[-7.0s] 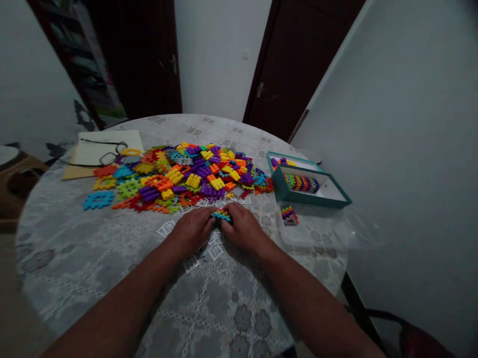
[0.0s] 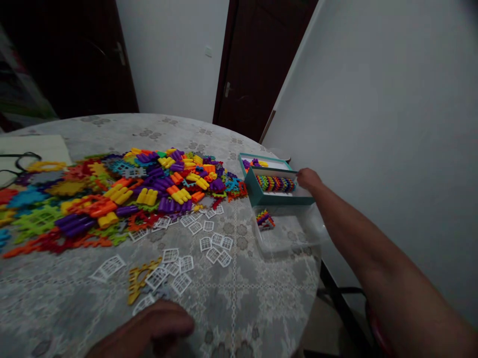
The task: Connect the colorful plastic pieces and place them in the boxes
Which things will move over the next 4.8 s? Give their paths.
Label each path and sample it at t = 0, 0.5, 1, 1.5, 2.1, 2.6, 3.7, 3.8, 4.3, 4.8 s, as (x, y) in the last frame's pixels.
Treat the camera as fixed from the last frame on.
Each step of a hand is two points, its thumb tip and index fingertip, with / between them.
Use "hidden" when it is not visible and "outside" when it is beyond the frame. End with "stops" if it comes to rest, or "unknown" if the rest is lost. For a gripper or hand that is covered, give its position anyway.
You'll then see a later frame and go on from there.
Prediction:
bunch of yellow plastic pieces: (142, 278) (142, 278) (142, 278) (142, 278) (161, 262) (184, 262) (268, 227) stops

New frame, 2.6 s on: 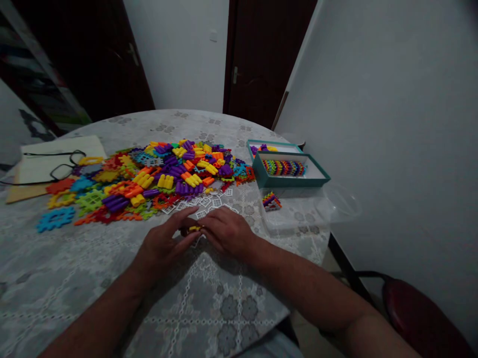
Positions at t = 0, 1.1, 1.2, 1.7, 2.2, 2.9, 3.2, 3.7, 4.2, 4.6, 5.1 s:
bunch of yellow plastic pieces: (194, 229) (275, 208) stops
bunch of gray plastic pieces: hidden hidden hidden hidden (197, 227) (202, 222) (199, 229) (245, 202) (280, 213) (275, 212) (274, 214)
left hand: (197, 232)/(197, 209) (193, 229)/(194, 220) (198, 239)/(198, 222) (196, 239)/(197, 226) (192, 234)/(197, 216) (191, 228)/(198, 210) (194, 226)/(197, 228) (197, 225)/(196, 223) stops
right hand: (203, 231)/(197, 225) (281, 206)/(279, 208) (280, 204)/(280, 207) (213, 239)/(208, 230) (203, 239)/(201, 225) (209, 230)/(195, 211) (204, 232)/(189, 215) (252, 204)/(253, 201) (288, 214)/(287, 215) (284, 210)/(284, 212) (229, 241)/(225, 231)

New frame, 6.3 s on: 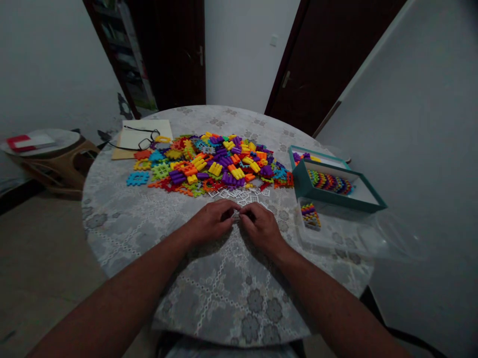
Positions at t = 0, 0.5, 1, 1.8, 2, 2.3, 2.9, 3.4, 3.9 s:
left hand: (232, 219)/(241, 211) (228, 211)/(230, 211) (232, 218)/(240, 209) (234, 219)/(236, 219) (237, 223)/(238, 220) (238, 223)/(245, 206) (234, 219)/(235, 218) (235, 220)/(236, 220) (234, 220)/(239, 217)
right hand: (243, 216)/(240, 216) (244, 220)/(248, 217) (244, 220)/(239, 221) (260, 219)/(261, 215) (264, 215)/(262, 216) (250, 216)/(244, 214) (262, 226)/(267, 222) (260, 217)/(259, 218) (246, 220)/(239, 219)

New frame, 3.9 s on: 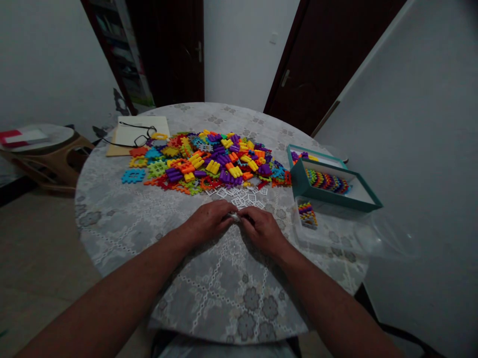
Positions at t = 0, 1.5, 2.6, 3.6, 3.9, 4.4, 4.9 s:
right hand: (243, 219)/(237, 218) (252, 213)/(246, 207) (253, 212)/(251, 212) (242, 215)/(243, 211) (245, 214)/(247, 212) (245, 218)/(243, 220) (238, 221)/(235, 215)

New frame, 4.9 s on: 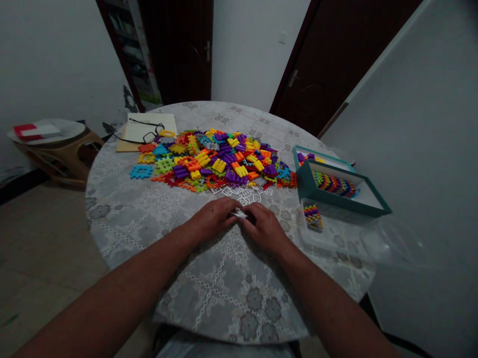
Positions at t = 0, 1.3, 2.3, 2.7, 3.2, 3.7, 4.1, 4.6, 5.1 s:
bunch of white plastic window pieces: (240, 214) (379, 209) (378, 244) stops
small bunch of white plastic window pieces: hidden (247, 199) (247, 199) (247, 199) (234, 209) stops
left hand: (236, 218)/(242, 211) (238, 208)/(236, 206) (233, 207)/(234, 206) (231, 208)/(234, 206) (235, 215)/(241, 202) (229, 211)/(233, 210) (230, 212)/(234, 213) (231, 213)/(237, 207) (232, 212)/(235, 211)
right hand: (242, 220)/(240, 214) (382, 211)/(380, 208) (279, 218)/(274, 207) (254, 205)/(257, 202) (242, 213)/(237, 211) (240, 207)/(237, 200) (244, 209)/(244, 207) (251, 202)/(247, 203) (243, 207)/(239, 206)

